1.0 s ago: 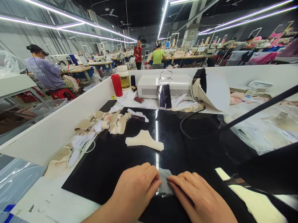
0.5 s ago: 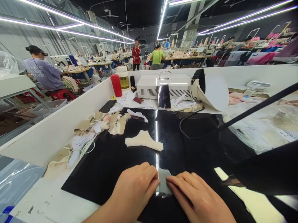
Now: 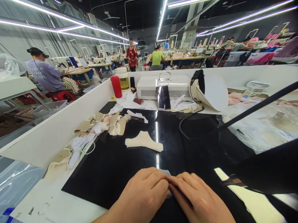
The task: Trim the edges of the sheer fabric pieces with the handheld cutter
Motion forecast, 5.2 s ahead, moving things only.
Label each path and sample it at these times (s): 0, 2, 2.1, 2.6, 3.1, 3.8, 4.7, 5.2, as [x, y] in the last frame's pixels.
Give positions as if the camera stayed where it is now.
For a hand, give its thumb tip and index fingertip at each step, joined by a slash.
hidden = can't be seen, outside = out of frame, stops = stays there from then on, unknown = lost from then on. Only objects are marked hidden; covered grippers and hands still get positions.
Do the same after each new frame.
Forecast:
black handheld electric cutter: [272, 167] hidden [288, 154] [249, 146] [247, 142] [233, 142] outside outside
sheer translucent fabric piece: [167, 181] [180, 198] stops
left hand: [170, 189]/[171, 188] [191, 222]/[176, 194] [190, 220]/[176, 194] [190, 218]/[177, 195] [191, 219]/[177, 195] [190, 214]/[176, 195] [185, 218]/[179, 198] [183, 215]/[179, 197]

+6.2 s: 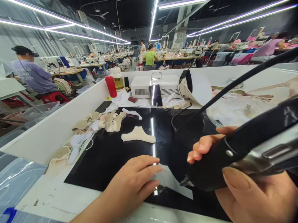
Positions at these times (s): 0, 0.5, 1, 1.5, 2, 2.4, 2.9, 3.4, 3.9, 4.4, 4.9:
black handheld electric cutter: [254, 149] [202, 139] [187, 140] [183, 144] [182, 145] [181, 146] [181, 146] [210, 137] [211, 136] [195, 131] [191, 136]
sheer translucent fabric piece: [164, 177] [159, 179] [157, 183] [156, 186] [154, 188] [155, 189] [151, 188] [161, 186] [164, 185] [162, 178] [161, 180]
left hand: [157, 180]/[161, 170] [146, 185]/[147, 179] [140, 187]/[144, 181] [140, 195]/[144, 186] [139, 201]/[143, 190] [141, 202]/[145, 191] [133, 188]/[139, 184] [140, 195]/[144, 192] [151, 200]/[162, 175] [151, 199]/[160, 169] [151, 201]/[161, 169]
right hand: [215, 161]/[218, 135] [171, 157]/[178, 132] [158, 159]/[167, 135] [156, 163]/[160, 138] [152, 163]/[158, 140] [151, 159]/[157, 140] [154, 164]/[157, 141] [183, 148]/[187, 131] [177, 149]/[184, 130] [169, 143]/[175, 129] [166, 147]/[172, 131]

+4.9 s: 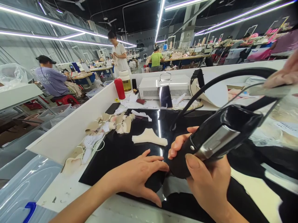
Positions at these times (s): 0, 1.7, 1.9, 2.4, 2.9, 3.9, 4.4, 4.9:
black handheld electric cutter: [214, 140] [249, 139] [257, 141] [247, 134] [242, 138] [261, 146] [267, 148] [261, 151]
sheer translucent fabric piece: [175, 185] [173, 172] [177, 173] [177, 174] [177, 176] [179, 177] [177, 175] [177, 175]
left hand: [165, 207]/[175, 174] [152, 161]/[160, 164] [154, 162]/[163, 167] [189, 201]/[184, 166] [190, 211]/[188, 167] [184, 206]/[179, 162] [186, 199]/[180, 171] [189, 201]/[185, 174]
right hand: [185, 151]/[190, 134] [212, 152]/[220, 135] [219, 149]/[225, 132] [213, 140]/[221, 130] [206, 145]/[217, 136] [223, 154]/[224, 143] [229, 157]/[226, 143] [217, 158]/[225, 146]

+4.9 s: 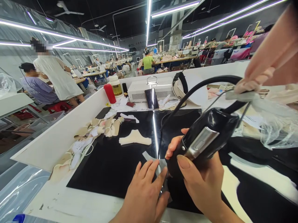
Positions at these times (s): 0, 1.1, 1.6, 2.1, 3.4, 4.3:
black handheld electric cutter: [203, 141] [217, 156] hidden hidden [206, 139] [217, 157]
sheer translucent fabric piece: [161, 171] [162, 173] [163, 166] [160, 179] [166, 176] [167, 174]
left hand: [171, 193]/[168, 170] [173, 197]/[169, 171] [169, 187]/[170, 168] [152, 178]/[156, 171] [160, 180]/[164, 171] [168, 210]/[173, 179]
right hand: [175, 150]/[183, 140] [189, 167]/[189, 149] unknown

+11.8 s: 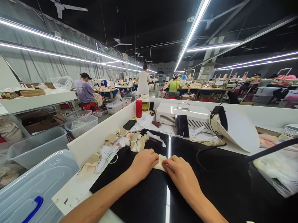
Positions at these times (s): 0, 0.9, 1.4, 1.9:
left hand: [161, 163]/[159, 157] outside outside outside
right hand: [165, 163]/[163, 167] outside outside outside

